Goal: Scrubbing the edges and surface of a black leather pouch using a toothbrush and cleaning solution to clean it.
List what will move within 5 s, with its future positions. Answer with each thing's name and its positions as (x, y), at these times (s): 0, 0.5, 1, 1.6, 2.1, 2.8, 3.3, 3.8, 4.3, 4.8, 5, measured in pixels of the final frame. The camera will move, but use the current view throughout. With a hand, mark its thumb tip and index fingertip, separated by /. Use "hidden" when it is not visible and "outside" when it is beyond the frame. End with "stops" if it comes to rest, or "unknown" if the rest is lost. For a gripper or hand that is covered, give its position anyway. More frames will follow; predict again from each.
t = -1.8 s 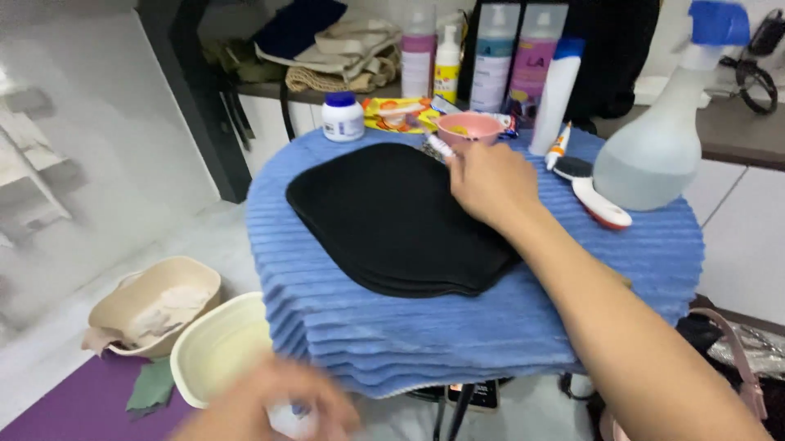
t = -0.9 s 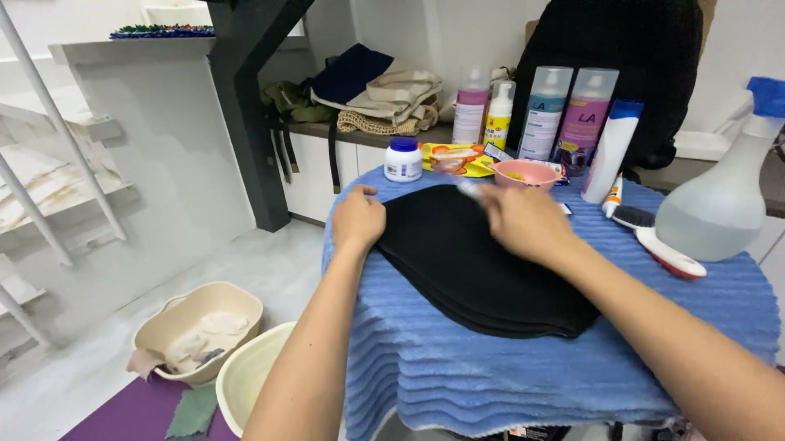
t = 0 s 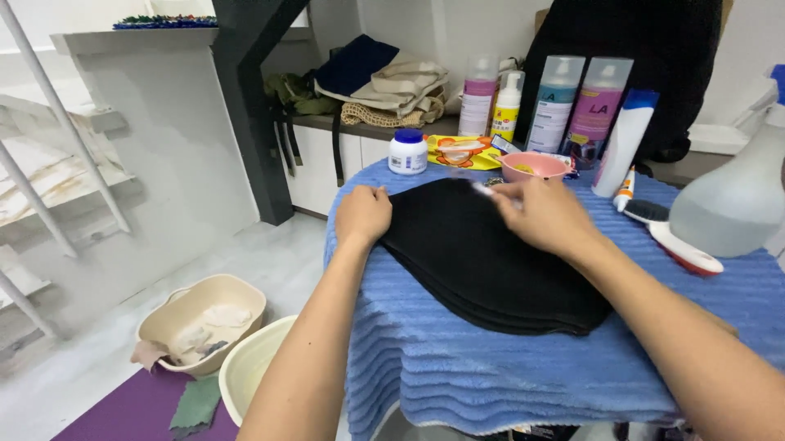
black leather pouch: (488, 260) (482, 254) (474, 252) (482, 253) (479, 250) (479, 251) (481, 257) stops
purple and white toothbrush: (491, 194) (537, 240) (510, 272) (576, 325) (651, 335) (589, 282) (555, 297) (581, 235) (539, 280) (536, 269) (541, 307)
right hand: (491, 209)/(486, 205) (555, 255)/(537, 237) (546, 275)/(525, 267) (628, 348)/(587, 318) (696, 380)/(650, 340) (637, 308)/(601, 288) (590, 319)/(570, 313) (607, 264)/(588, 256) (568, 308)/(552, 297) (579, 286)/(555, 274) (590, 323)/(555, 303)

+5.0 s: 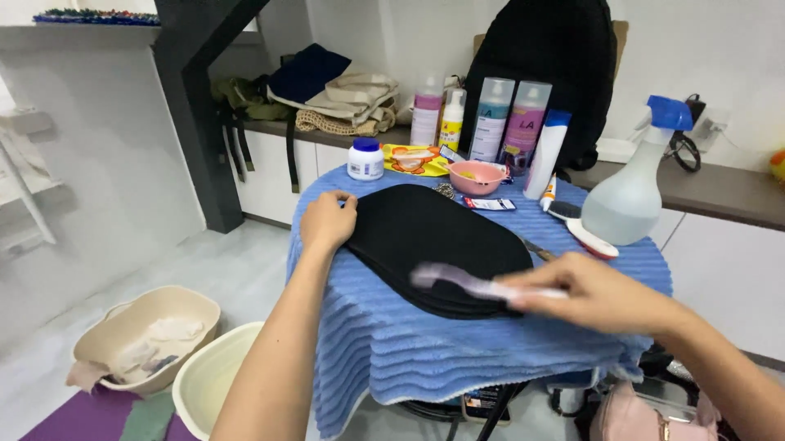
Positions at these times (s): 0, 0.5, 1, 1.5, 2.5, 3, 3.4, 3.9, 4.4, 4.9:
black leather pouch: (439, 251) (436, 259) (435, 257) (437, 260) (410, 240) (435, 272) (443, 271) stops
purple and white toothbrush: (487, 289) (579, 236) (546, 318) (554, 253) (506, 178) (491, 181) (469, 211) (476, 211) (475, 207) (221, 403)
left hand: (351, 196)/(355, 201) (351, 197)/(355, 200) (353, 199)/(357, 199) (363, 195)/(361, 201) (442, 98)/(435, 108) (379, 205)/(370, 186) (447, 311)/(437, 287) outside/(584, 409) outside outside
right hand: (523, 298)/(497, 286) (588, 272)/(574, 234) (581, 343)/(551, 329) (587, 276)/(557, 257) (510, 197)/(504, 197) (497, 203)/(499, 196) (483, 227)/(481, 219) (487, 226)/(485, 219) (489, 227)/(487, 218) (246, 407)/(238, 401)

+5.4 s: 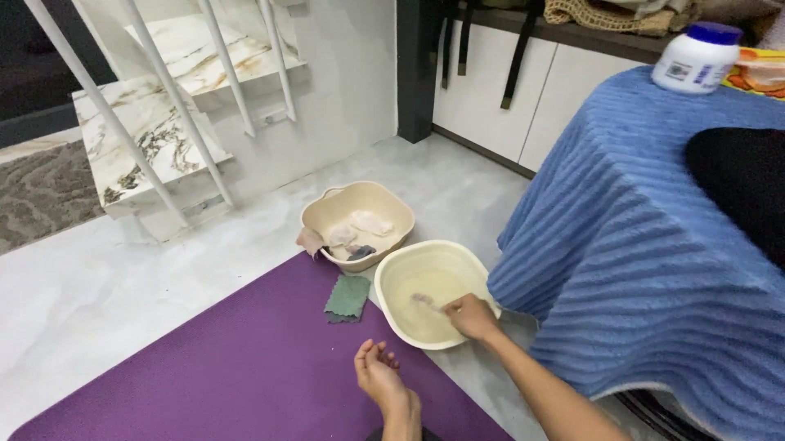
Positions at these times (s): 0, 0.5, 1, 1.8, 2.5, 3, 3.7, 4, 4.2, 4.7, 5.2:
black leather pouch: (746, 181) (746, 181) (746, 181) (746, 181) outside outside outside outside outside outside outside
purple and white toothbrush: (442, 310) (462, 292) (472, 328) outside outside outside outside outside outside outside outside
left hand: (374, 352)/(372, 342) (377, 345)/(375, 335) (382, 347)/(375, 336) (700, 68)/(690, 63) (686, 104)/(680, 90) (699, 106)/(691, 94) (706, 109)/(700, 103) (719, 109)/(704, 104) (726, 103)/(705, 103) (709, 107)/(692, 109) (711, 109)/(694, 113)
right hand: (445, 311)/(446, 318) (476, 319)/(468, 302) (490, 355)/(478, 325) outside outside outside outside outside outside outside outside

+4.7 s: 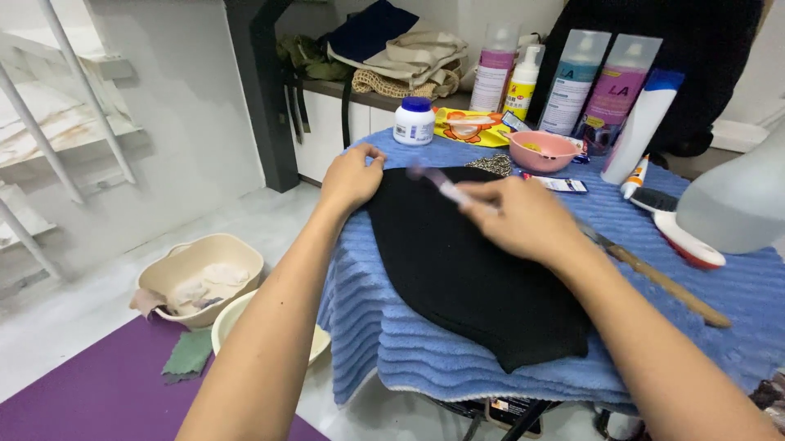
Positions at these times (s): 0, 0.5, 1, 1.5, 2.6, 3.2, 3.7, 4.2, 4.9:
purple and white toothbrush: (453, 192) (467, 196) (506, 187) (529, 178) (507, 195) (504, 182) (508, 205) (438, 214) (419, 208)
left hand: (380, 159)/(382, 159) (380, 160)/(383, 162) (387, 159)/(384, 165) (391, 161)/(384, 160) (393, 162)/(385, 164) (396, 163)/(386, 171) (395, 166)/(384, 163) (391, 166)/(382, 155) (383, 174)/(376, 161)
right hand: (479, 206)/(471, 193) (480, 209)/(474, 200) (512, 197)/(513, 194) (524, 194)/(521, 184) (514, 207)/(517, 201) (521, 195)/(514, 185) (527, 215)/(523, 209) (466, 227)/(452, 215) (445, 219)/(430, 209)

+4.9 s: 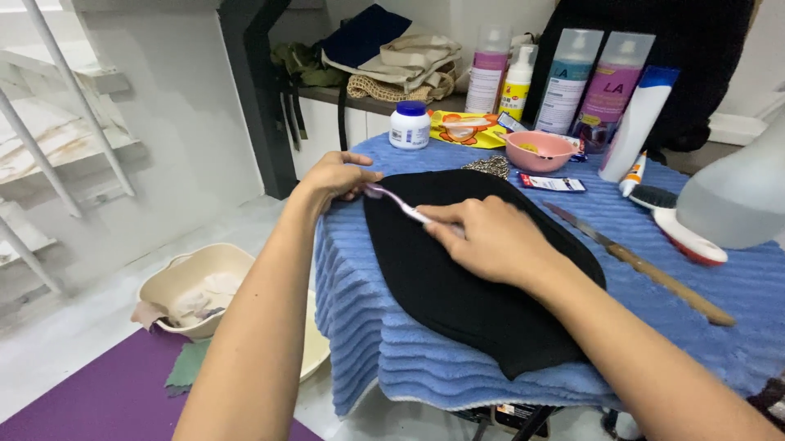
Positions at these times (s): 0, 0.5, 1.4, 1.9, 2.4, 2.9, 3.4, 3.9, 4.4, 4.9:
black leather pouch: (478, 272) (481, 272) (490, 267) (490, 267) (486, 268) (486, 270) (486, 269) (473, 232) stops
purple and white toothbrush: (415, 213) (476, 197) (525, 194) (528, 189) (525, 172) (486, 193) (482, 229) (429, 195) (299, 353) (279, 339)
left hand: (379, 179)/(372, 167) (380, 178)/(370, 168) (383, 176)/(368, 170) (383, 176)/(368, 171) (381, 175)/(368, 175) (381, 175)/(369, 177) (380, 178)/(366, 179) (274, 280)/(275, 270) (191, 393)/(183, 385) (187, 395)/(179, 387)
right hand: (442, 223)/(427, 213) (480, 211)/(481, 213) (524, 203)/(538, 205) (531, 204)/(524, 194) (530, 192)/(527, 187) (509, 209)/(505, 201) (517, 232)/(510, 221) (434, 233)/(434, 194) (303, 361)/(304, 363) (283, 351)/(284, 337)

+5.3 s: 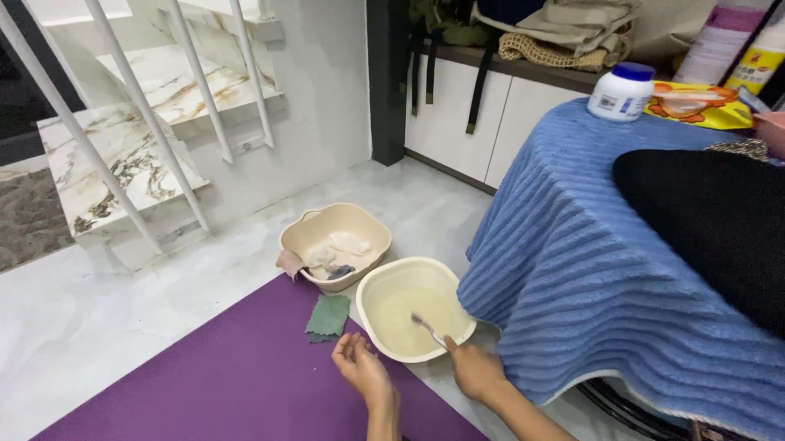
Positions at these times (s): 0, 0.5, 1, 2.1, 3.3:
black leather pouch: (711, 220) (711, 220) (711, 220) (742, 279) (738, 274)
purple and white toothbrush: (435, 336) (516, 249) outside outside (732, 215)
left hand: (357, 344)/(348, 337) (373, 330)/(360, 322) (640, 141)/(645, 130) (636, 157)/(634, 144) (637, 160)/(630, 145)
right hand: (467, 358)/(443, 324) (582, 331)/(532, 252) outside outside (781, 232)/(731, 215)

